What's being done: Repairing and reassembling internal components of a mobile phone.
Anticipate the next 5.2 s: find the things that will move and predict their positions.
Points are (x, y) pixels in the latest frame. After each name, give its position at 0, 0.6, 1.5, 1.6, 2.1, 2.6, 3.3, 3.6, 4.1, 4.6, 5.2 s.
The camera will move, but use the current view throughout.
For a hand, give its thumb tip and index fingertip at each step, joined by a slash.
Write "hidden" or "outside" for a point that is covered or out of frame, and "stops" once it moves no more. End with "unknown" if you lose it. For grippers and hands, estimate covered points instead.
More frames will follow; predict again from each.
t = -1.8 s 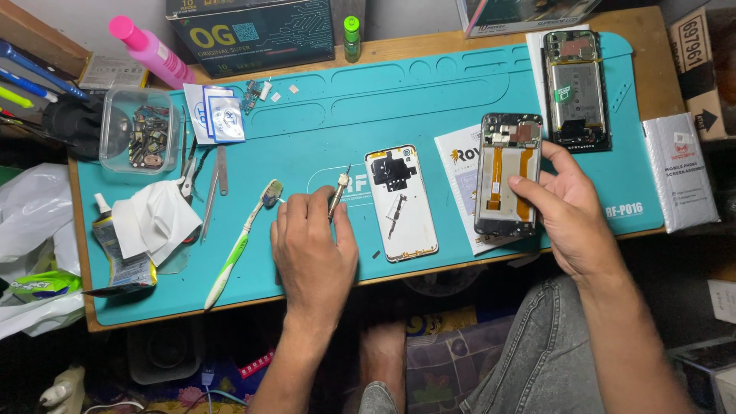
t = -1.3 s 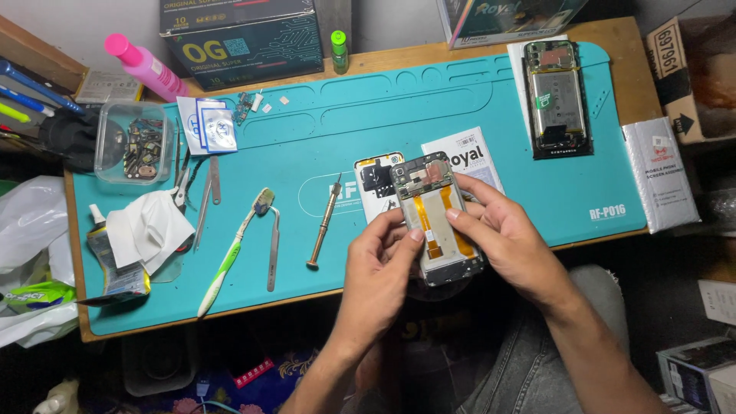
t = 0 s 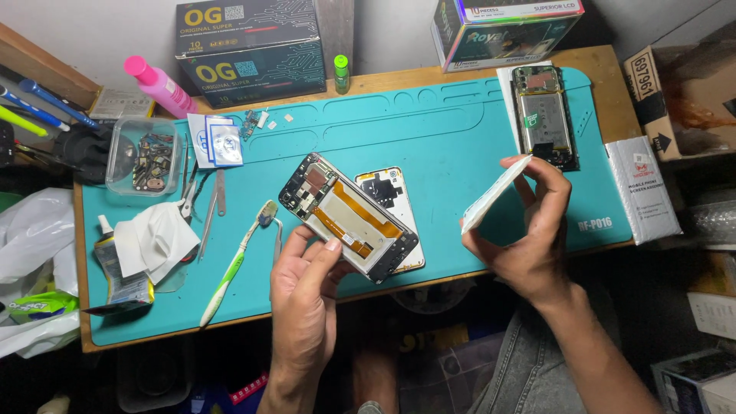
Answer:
phone with orange flex cables: (348, 217) (328, 214) (343, 224) (335, 219) (357, 227) (415, 215) (494, 208) (498, 194) stops
white phone back cover: (391, 201) (391, 201) (391, 201) (391, 201) (391, 201) (391, 201) (391, 201) (391, 201) (399, 217) (380, 170) (410, 176)
white Royal bubble pouch: (496, 194) (478, 182) (465, 189) (465, 191) (484, 189) (538, 176) (613, 155) (594, 161) (534, 199) (464, 245) (453, 229)
left hand: (331, 242)/(337, 217) (304, 235)/(314, 213) (321, 240)/(332, 221) (316, 237)/(325, 218) (338, 237)/(336, 213) (379, 212)/(412, 182) (484, 245)/(479, 204) (495, 232)/(476, 205) (362, 173)/(360, 170) (318, 140)/(318, 144) (375, 173)/(376, 167)
right hand: (460, 226)/(522, 163) (463, 214)/(499, 150) (450, 211)/(491, 152) (450, 214)/(488, 154) (465, 206)/(502, 150) (514, 195)/(522, 153) (571, 178)/(579, 146) (551, 186)/(568, 145) (502, 234)/(545, 161) (453, 281)/(477, 209) (436, 266)/(470, 192)

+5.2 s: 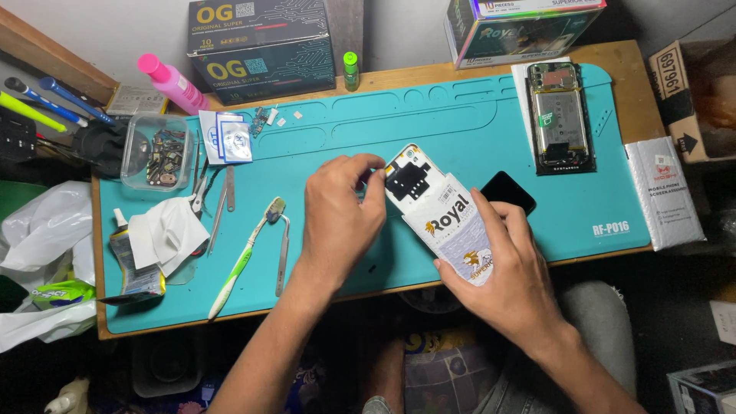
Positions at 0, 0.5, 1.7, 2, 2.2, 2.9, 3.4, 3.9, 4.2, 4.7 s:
phone with orange flex cables: (508, 192) (508, 192) (478, 211) (473, 217) (474, 219) (562, 194) (703, 172) (694, 165) (684, 158) (686, 162)
white Royal bubble pouch: (455, 232) (542, 207) (525, 172) (520, 176) (521, 178) (556, 177) (687, 160) (682, 150) (675, 144) (671, 153)
left hand: (380, 172)/(381, 166) (457, 211)/(446, 188) (454, 214)/(452, 203) (447, 220)/(445, 209) (450, 222)/(445, 207) (555, 242)/(543, 199) (507, 204)/(511, 176) (496, 208)/(497, 186) stops
right hand: (441, 266)/(477, 192) (508, 225)/(563, 166) (506, 202)/(490, 183) (487, 211)/(487, 181) (489, 213)/(488, 181) (521, 222)/(550, 166) (658, 204)/outside (660, 183)/(728, 161) (643, 181)/(722, 146) (649, 186)/(722, 145)

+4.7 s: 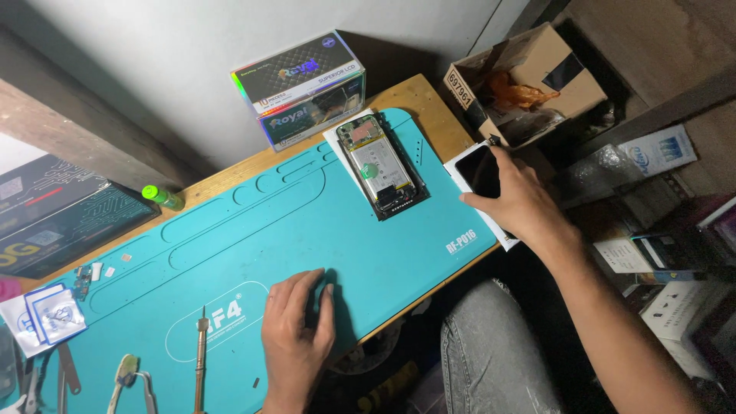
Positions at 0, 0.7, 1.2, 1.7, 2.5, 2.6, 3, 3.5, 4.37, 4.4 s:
phone with orange flex cables: (480, 174) (499, 186) stops
white Royal bubble pouch: (458, 176) (479, 201) stops
phone with exposed battery and green sticker: (378, 163) (369, 156) (372, 158) (342, 219) (322, 239) (322, 240) (359, 168) (357, 158) stops
black Meetoo pouch: (404, 206) (381, 211) (397, 206) (325, 215) (314, 231) (315, 230) (356, 240) stops
left hand: (328, 290)/(318, 273) (321, 298)/(312, 282) (320, 300)/(311, 285) (290, 293)/(280, 280) (289, 300)/(288, 290) stops
right hand: (465, 202)/(501, 148) (360, 198)/(394, 138) (368, 192)/(389, 141) (353, 258)/(359, 195) (333, 276)/(340, 218) (335, 274)/(336, 217) (363, 202)/(376, 152) (327, 245)/(348, 194) (364, 189)/(375, 141) (363, 191)/(375, 142)

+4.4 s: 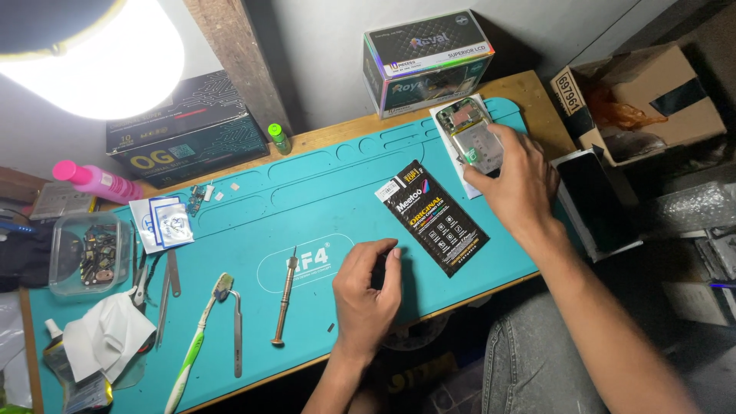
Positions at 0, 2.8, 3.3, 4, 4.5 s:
phone with exposed battery and green sticker: (471, 137) (393, 192) (393, 192) (408, 202) (397, 246)
black Meetoo pouch: (431, 219) (431, 219) (431, 219) (379, 207) (423, 234)
white Royal bubble pouch: (449, 147) outside hidden hidden hidden
right hand: (467, 172)/(493, 127) outside (520, 263)/(546, 215) (405, 250)/(423, 191) (402, 267)/(390, 241)

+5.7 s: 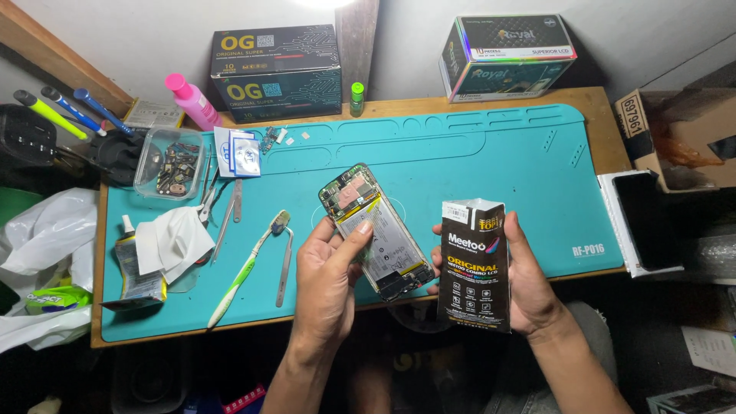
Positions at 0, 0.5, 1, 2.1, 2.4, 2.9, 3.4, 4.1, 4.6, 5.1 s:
phone with exposed battery and green sticker: (376, 232) (366, 228) (365, 223) (424, 260) (425, 262) (427, 262) (424, 262) (425, 262) (416, 249) (412, 252)
black Meetoo pouch: (475, 266) (532, 273) (494, 233) (450, 194) stops
left hand: (365, 225)/(369, 208) (355, 224)/(358, 205) (353, 224)/(356, 206) (417, 255)/(415, 228) (419, 256)/(417, 230) (420, 258)/(419, 229) (411, 252)/(415, 231) (390, 240)/(416, 230) (380, 242)/(416, 224) (412, 259)/(402, 221)
right hand: (517, 209)/(438, 228) (472, 294)/(511, 231) (477, 252)/(496, 215) (431, 232)/(419, 213) (430, 231)/(420, 215) (432, 231)/(425, 216) (435, 244)/(424, 220) (442, 248)/(430, 222) (434, 243)/(430, 212) (433, 249)/(419, 223)

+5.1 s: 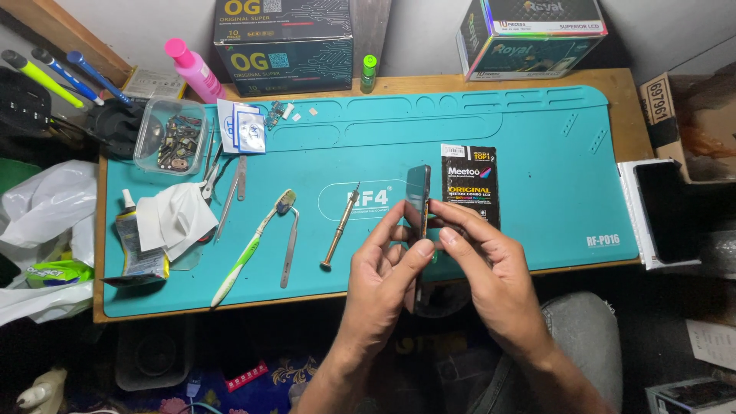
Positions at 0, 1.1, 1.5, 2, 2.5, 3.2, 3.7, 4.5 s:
phone with exposed battery and green sticker: (417, 236) (412, 224) (413, 224) (408, 218) (405, 211) stops
left hand: (424, 245)/(412, 204) (441, 259)/(395, 190) (441, 259)/(395, 190) (437, 250)/(389, 185) (436, 243)/(389, 179) stops
right hand: (446, 235)/(432, 207) (448, 239)/(442, 201) (447, 238)/(440, 201) (440, 229)/(433, 196) (438, 223)/(431, 192) stops

